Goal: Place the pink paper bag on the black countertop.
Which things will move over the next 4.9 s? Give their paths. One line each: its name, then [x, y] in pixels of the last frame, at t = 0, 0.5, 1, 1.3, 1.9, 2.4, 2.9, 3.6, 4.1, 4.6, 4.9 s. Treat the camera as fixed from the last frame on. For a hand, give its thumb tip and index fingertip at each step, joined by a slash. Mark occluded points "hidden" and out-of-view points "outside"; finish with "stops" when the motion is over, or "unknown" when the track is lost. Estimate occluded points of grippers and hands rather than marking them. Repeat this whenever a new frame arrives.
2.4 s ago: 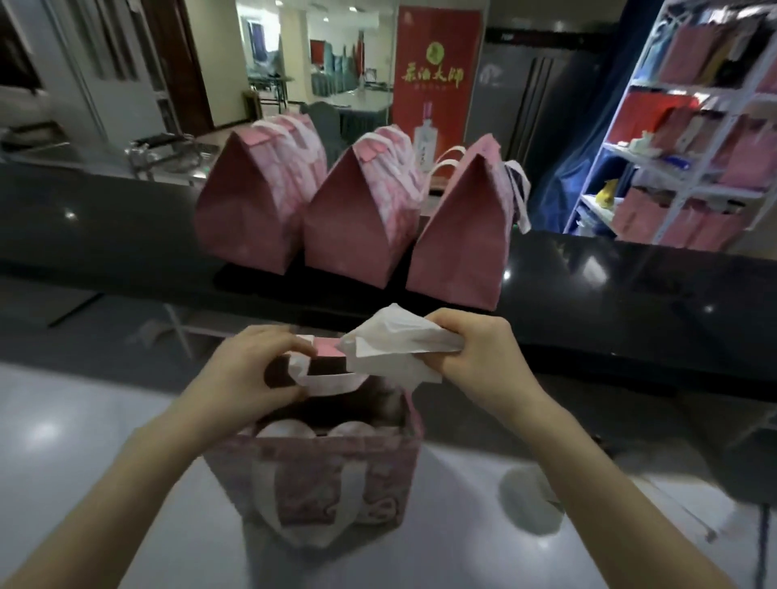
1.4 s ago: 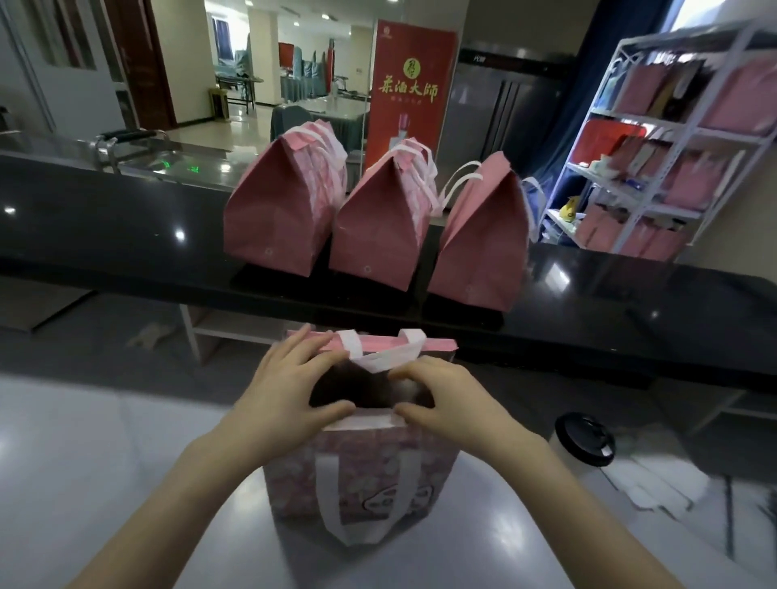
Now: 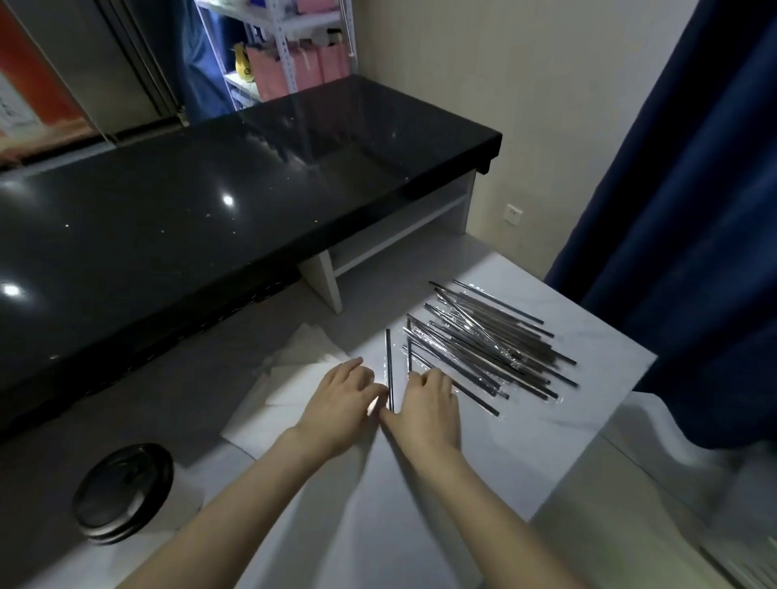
wrapped black straws: [392, 370] [417, 405] [409, 415] [334, 403] outside hidden hidden hidden hidden hidden hidden
left hand: [372, 413]/[376, 401] [393, 398]/[405, 379] [373, 413]/[375, 408] [287, 411]/[296, 387] unknown
right hand: [382, 397]/[410, 377] [450, 424]/[443, 416] [444, 427]/[430, 415] [386, 405]/[360, 395] outside unknown

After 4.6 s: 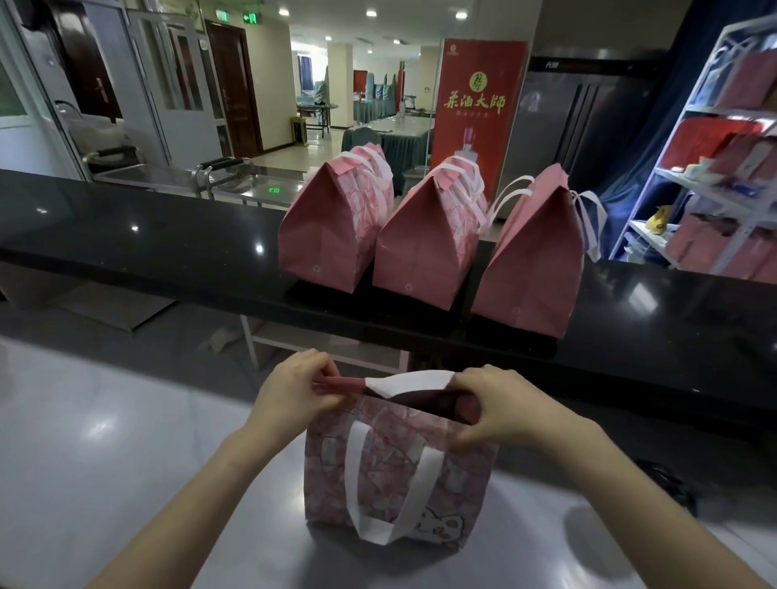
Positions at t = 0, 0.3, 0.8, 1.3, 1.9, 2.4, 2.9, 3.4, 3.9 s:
pink patterned bag with white handles: [398, 461] [394, 461] [397, 464] [397, 469] [398, 476] [396, 481] [394, 473] [379, 485] [384, 494]
left hand: [346, 398]/[331, 390] [349, 393]/[333, 388] [322, 406]/[328, 399] [335, 406]/[335, 399] [387, 412]/[382, 402] [388, 404]/[391, 404] [322, 420]/[321, 416] [324, 510]/[335, 456] [326, 548]/[326, 476]
right hand: [446, 442]/[437, 395] [467, 423]/[453, 401] [471, 423]/[467, 417] [473, 417]/[461, 407] [431, 416]/[417, 406] [413, 411]/[400, 410] [473, 420]/[463, 409] [455, 396]/[460, 358] [431, 572]/[437, 505]

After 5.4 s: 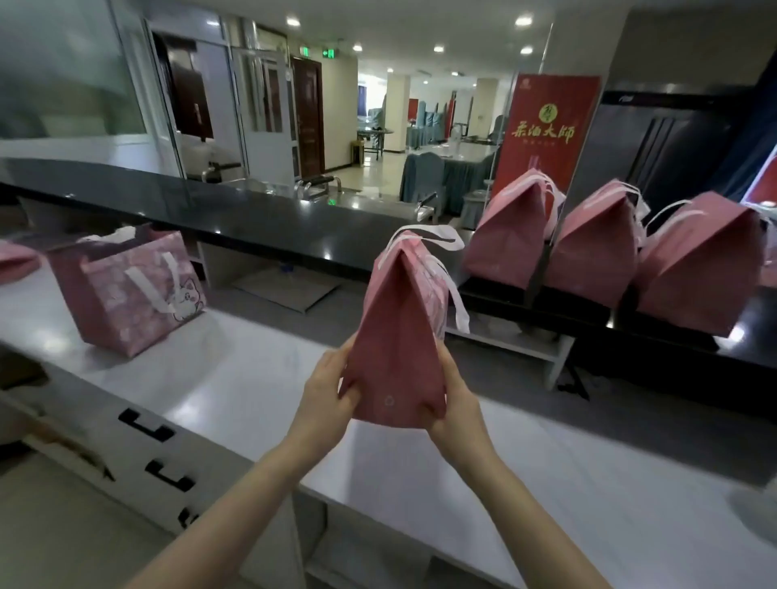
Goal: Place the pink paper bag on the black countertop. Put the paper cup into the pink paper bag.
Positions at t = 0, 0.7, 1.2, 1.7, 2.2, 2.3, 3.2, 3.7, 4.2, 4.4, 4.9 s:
pink patterned bag with white handles: [401, 334] [391, 232] [422, 222] [430, 216] stops
pink patterned bag with white handles: [131, 291] [131, 291] [131, 291] [131, 291] [131, 291] [131, 291] [101, 268] [180, 274] [437, 368] [523, 399] [630, 404]
left hand: [350, 385]/[364, 332] [348, 262]/[356, 217] [388, 247]/[398, 213] [398, 243]/[407, 216] [262, 259]/[269, 252] [209, 265]/[215, 256] [104, 267]/[101, 265] [172, 273]/[166, 267] [406, 354]/[402, 343] [486, 383]/[481, 369] [601, 387]/[595, 374]
right hand: [427, 411]/[432, 335] [395, 279]/[410, 221] [423, 261]/[440, 216] [435, 259]/[449, 219] [325, 260]/[311, 245] [289, 263]/[273, 252] [151, 252]/[145, 253] [228, 275]/[231, 268] [479, 377]/[487, 365] [576, 421]/[585, 411] [693, 426]/[707, 417]

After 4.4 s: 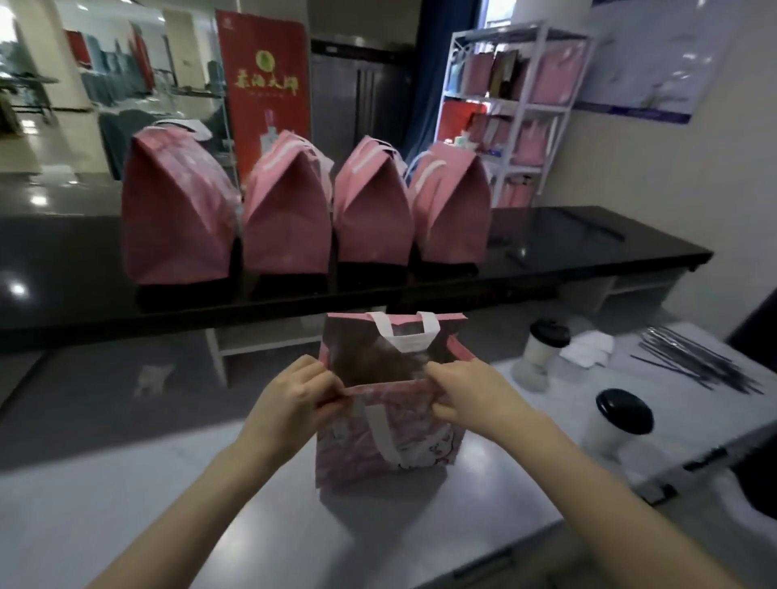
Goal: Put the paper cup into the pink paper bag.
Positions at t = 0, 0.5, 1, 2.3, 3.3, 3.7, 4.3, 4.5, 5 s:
pink patterned bag with white handles: [388, 410] [442, 371] [448, 364] [457, 372] [471, 384] [461, 382] [454, 385] [459, 377] [451, 378]
white paper cup with black lid: [616, 421] [616, 421] [616, 421] [661, 308] [504, 364] [472, 360] [459, 368] [469, 356] hidden
left hand: [345, 412]/[334, 401] [438, 351]/[430, 342] [467, 347]/[460, 342] [521, 375]/[518, 335] [546, 399]/[497, 317] [526, 386]/[469, 314] [505, 377]/[451, 315] [503, 361]/[457, 309] [516, 339]/[488, 296]
right hand: [438, 402]/[442, 389] [503, 351]/[509, 340] [526, 342]/[531, 331] [671, 328]/[642, 280] [509, 379]/[478, 337] [475, 376]/[446, 337] [461, 385]/[428, 351] [469, 373]/[440, 339] [561, 307]/[551, 285]

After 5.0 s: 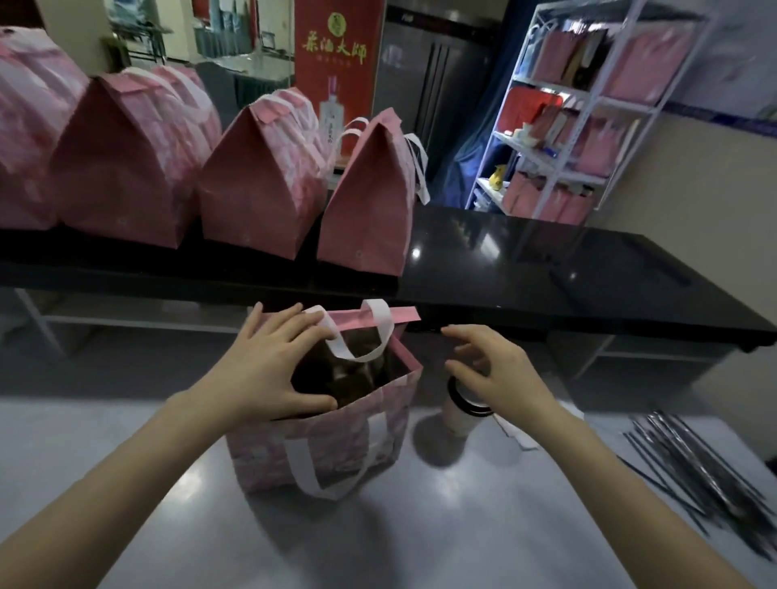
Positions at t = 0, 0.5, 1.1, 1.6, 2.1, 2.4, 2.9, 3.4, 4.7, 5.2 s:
pink patterned bag with white handles: [328, 413] [381, 426] [372, 435] [362, 451] [360, 450] [352, 451] [345, 437] [335, 418] [310, 392] [321, 399]
white paper cup with black lid: hidden hidden [383, 481] [383, 481] [383, 481] [383, 481] [383, 481] [383, 481] [383, 481] [328, 440]
white paper cup with black lid: [465, 407] [467, 402] [475, 334] [373, 393] [352, 394] [346, 398] [363, 401] [350, 399] [312, 378] [334, 370]
left hand: [337, 398]/[339, 325] [372, 402]/[354, 338] [365, 417]/[346, 346] [354, 454]/[327, 369] [355, 480]/[335, 373] [363, 480]/[326, 363] [335, 473]/[327, 350] [324, 444]/[332, 337] [286, 417]/[289, 328] [327, 413]/[317, 374]
right hand: [447, 365]/[440, 330] [469, 418]/[458, 365] [487, 362]/[460, 286] [375, 419]/[347, 355] [348, 414]/[337, 357] [349, 417]/[331, 362] [362, 422]/[343, 356] [355, 417]/[336, 360] [319, 394]/[307, 341] [336, 393]/[325, 335]

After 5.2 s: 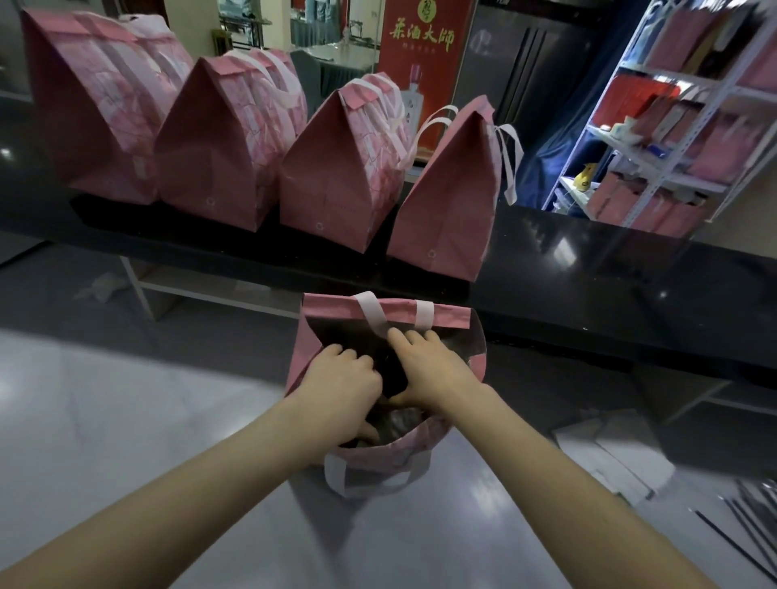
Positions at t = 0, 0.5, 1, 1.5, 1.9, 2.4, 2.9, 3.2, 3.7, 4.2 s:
pink patterned bag with white handles: [386, 401] [386, 401] [386, 401] [386, 401] [386, 401] [382, 408] [387, 403] [382, 397] [379, 396] [419, 406]
white paper cup with black lid: [366, 447] [352, 425] [344, 417] [355, 417] [344, 397] [344, 397] [344, 397] [344, 397] [344, 397] hidden
white paper cup with black lid: [391, 374] [390, 396] [406, 394] [410, 396] [410, 394] [400, 393] [395, 400] [393, 402] [398, 388] hidden
left hand: [380, 421]/[374, 377] [345, 423]/[355, 398] [340, 414]/[352, 388] [352, 404]/[380, 393] [349, 375]/[359, 351] [347, 435]/[359, 324] [354, 442]/[367, 324] [360, 431]/[370, 318] [376, 390]/[376, 322] [436, 391]/[428, 344]
right hand: [390, 399]/[386, 336] [395, 413]/[382, 348] [410, 418]/[395, 353] [416, 420]/[401, 360] [411, 418]/[403, 355] [401, 415]/[395, 348] [398, 422]/[387, 357] [395, 424]/[386, 361] [428, 401]/[431, 354] [515, 381]/[511, 370]

